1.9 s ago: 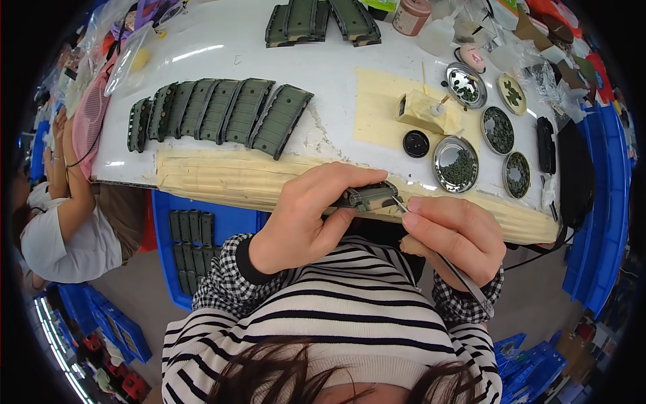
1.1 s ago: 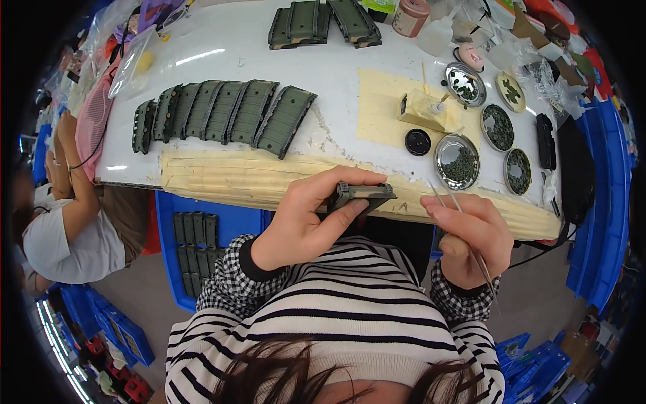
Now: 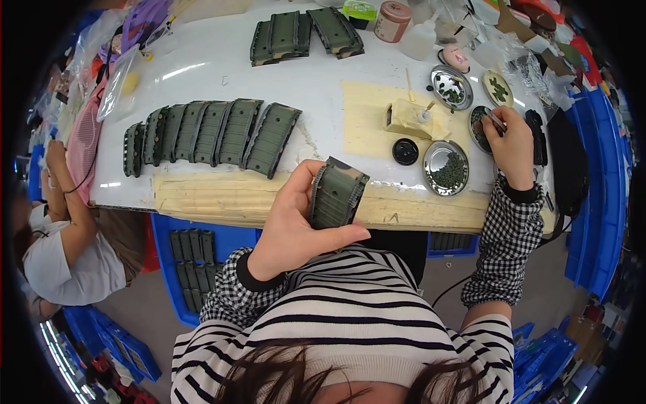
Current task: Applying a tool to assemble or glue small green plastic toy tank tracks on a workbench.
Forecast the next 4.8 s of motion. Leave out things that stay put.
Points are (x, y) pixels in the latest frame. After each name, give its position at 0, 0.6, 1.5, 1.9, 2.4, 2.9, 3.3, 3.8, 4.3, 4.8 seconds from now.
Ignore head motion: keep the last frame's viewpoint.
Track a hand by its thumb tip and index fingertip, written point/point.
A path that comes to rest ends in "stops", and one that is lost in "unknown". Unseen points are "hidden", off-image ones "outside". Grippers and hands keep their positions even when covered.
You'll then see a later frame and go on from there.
green camouflage toy tank hull: (337, 195) (349, 199) (364, 196) (357, 196) (362, 194) (366, 192) (368, 196) (363, 193) (357, 197) (363, 199)
metal tweezers: (496, 120) (506, 132) (443, 208) (423, 246) (430, 221) (419, 228) (422, 249) (517, 177) (515, 199) (398, 254)
left hand: (365, 233)/(345, 177) (352, 204)/(350, 176) (370, 187)/(380, 187) (360, 180)/(366, 195) (369, 195)/(352, 127) (369, 203)/(340, 127) (374, 203)/(343, 126) (367, 199)/(360, 143) (365, 192)/(370, 176) (364, 186)/(368, 195)
right hand: (488, 118)/(496, 116) (496, 129)/(498, 122) (383, 194)/(384, 180) (385, 200)/(382, 180) (407, 177)/(408, 162) (399, 181)/(397, 163) (406, 197)/(404, 173) (503, 169)/(508, 170) (484, 173)/(490, 170) (386, 210)/(375, 189)

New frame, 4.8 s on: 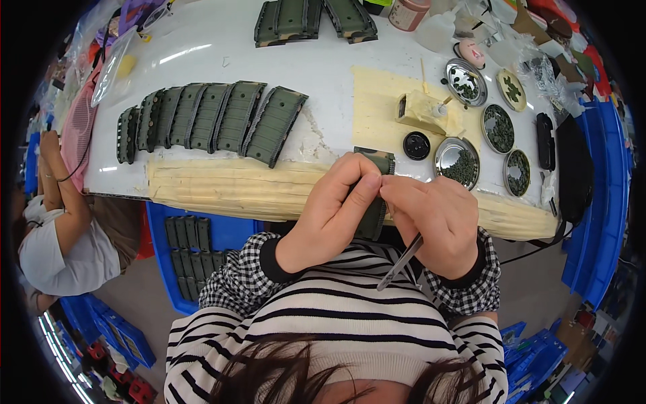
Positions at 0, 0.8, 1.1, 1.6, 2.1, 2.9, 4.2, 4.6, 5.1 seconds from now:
green camouflage toy tank hull: (371, 194) (374, 195) (371, 195) (373, 199) (371, 201) (369, 187) (359, 210) (360, 215) (359, 184)
metal tweezers: (407, 256) (438, 248) (419, 236) (422, 244) (421, 249) (429, 247) (501, 210) (484, 199) (483, 199)
thin glue applicator stick: (446, 102) (446, 102) (446, 102) (446, 102) (446, 102) (446, 102) (449, 146) (428, 158) (453, 110)
left hand: (374, 180)/(377, 190) (377, 193)/(369, 134) (371, 208)/(350, 125) (374, 206)/(358, 122) (370, 205)/(370, 127) (369, 199)/(336, 123) (355, 164)/(394, 157) (360, 169)/(397, 161) (332, 148)/(352, 115)
right hand: (396, 207)/(387, 186) (404, 186)/(410, 175) (400, 181)/(403, 165) (396, 182)/(398, 167) (391, 194)/(397, 173) (406, 184)/(410, 163) (459, 153)/(457, 143) (446, 153)/(431, 147) (465, 108)/(468, 105)

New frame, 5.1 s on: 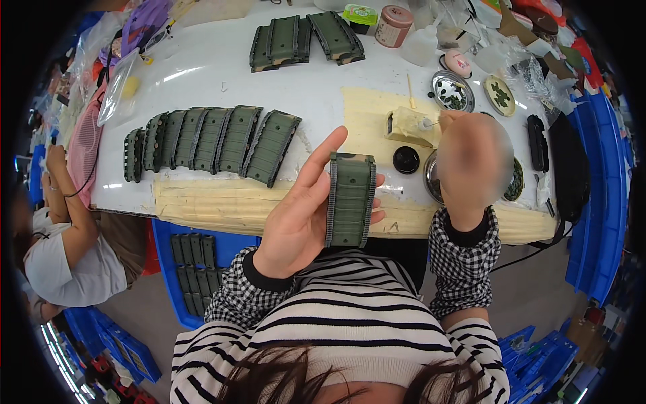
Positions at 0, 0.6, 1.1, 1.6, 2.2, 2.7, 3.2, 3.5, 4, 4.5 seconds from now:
green camouflage toy tank hull: (350, 200) (354, 204) (355, 204) (357, 211) (363, 213) (367, 216) (334, 199) (151, 135) (160, 140) (167, 138)
metal tweezers: (466, 206) (463, 207) (477, 199) (458, 223) (435, 248) (414, 275) (456, 275) (468, 252) (482, 245) (514, 255)
thin glue applicator stick: (436, 122) (403, 180) (420, 165) (427, 115) stops
left hand: (322, 168)/(341, 135) (371, 217)/(342, 143) (369, 218)/(344, 146) (325, 181)/(380, 182) (330, 187)/(379, 193) (348, 208)/(388, 198) (338, 243)/(345, 154) (177, 128)/(157, 123) (185, 120)/(163, 105) (296, 30)/(269, 2)
right hand: (448, 119)/(451, 116) (419, 169)/(410, 160) (442, 154)/(426, 151) (438, 127)/(442, 109) (380, 226)/(389, 181) (375, 231)/(371, 204) (408, 232)/(434, 195) (430, 208)/(441, 184) (449, 206)/(460, 184) (545, 277)/(495, 199)

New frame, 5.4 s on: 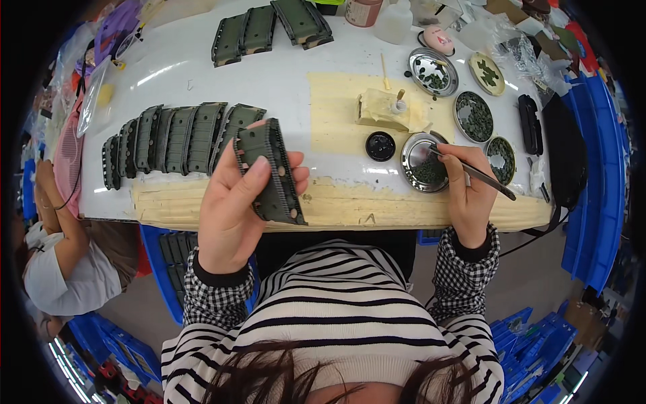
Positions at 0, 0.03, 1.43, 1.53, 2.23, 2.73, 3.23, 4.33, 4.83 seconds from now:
green camouflage toy tank hull: (271, 172) (275, 174) (354, 203) (354, 203) (353, 200) (311, 180) (309, 179) (347, 228) (347, 232)
metal tweezers: (470, 171) (470, 171) (435, 220) (434, 222) (457, 213) (443, 163) (449, 167) (427, 207) (427, 205)
left hand: (256, 161)/(265, 125) (265, 163)/(272, 126) (341, 168)/(359, 200) (342, 167)/(360, 200) (349, 175)/(368, 157) (317, 180)/(317, 138) (313, 174)/(311, 137) (334, 181)/(340, 215) (340, 185)/(346, 218)
right hand: (445, 156)/(444, 149) (445, 156)/(443, 149) (384, 220)/(379, 192) (380, 221)/(377, 191) (408, 191)/(392, 176) (407, 149)/(398, 147) (419, 150)/(403, 148) (380, 216)/(366, 201) (379, 213)/(363, 204)

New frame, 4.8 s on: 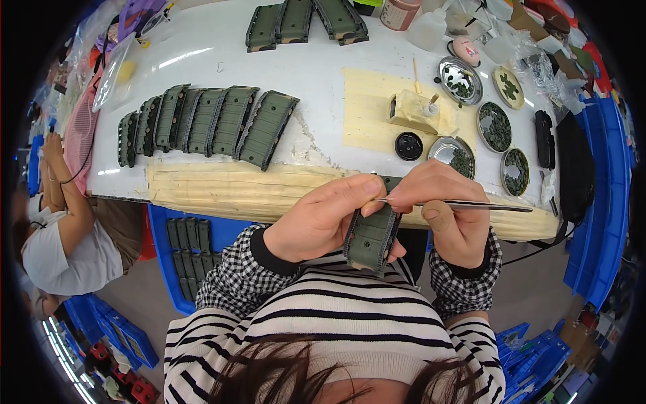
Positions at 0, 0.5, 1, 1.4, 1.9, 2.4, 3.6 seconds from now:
green camouflage toy tank hull: (372, 226) (371, 228) (368, 204) (333, 171) (328, 162) (334, 166) (334, 168)
metal tweezers: (456, 203) (454, 201) (478, 180) (463, 168) (480, 189) (456, 204) (449, 212)
left hand: (372, 179)/(374, 212) (367, 176)/(392, 205) (357, 165)/(383, 160) (345, 174)/(342, 130) (323, 152)/(333, 131) (332, 159)/(342, 135) (336, 164)/(342, 137)
right hand: (411, 207)/(396, 198) (413, 206)/(396, 196) (457, 168)/(428, 164) (429, 152)/(422, 148) (448, 166)/(433, 160) (420, 191)/(403, 179) (407, 194)/(398, 182)

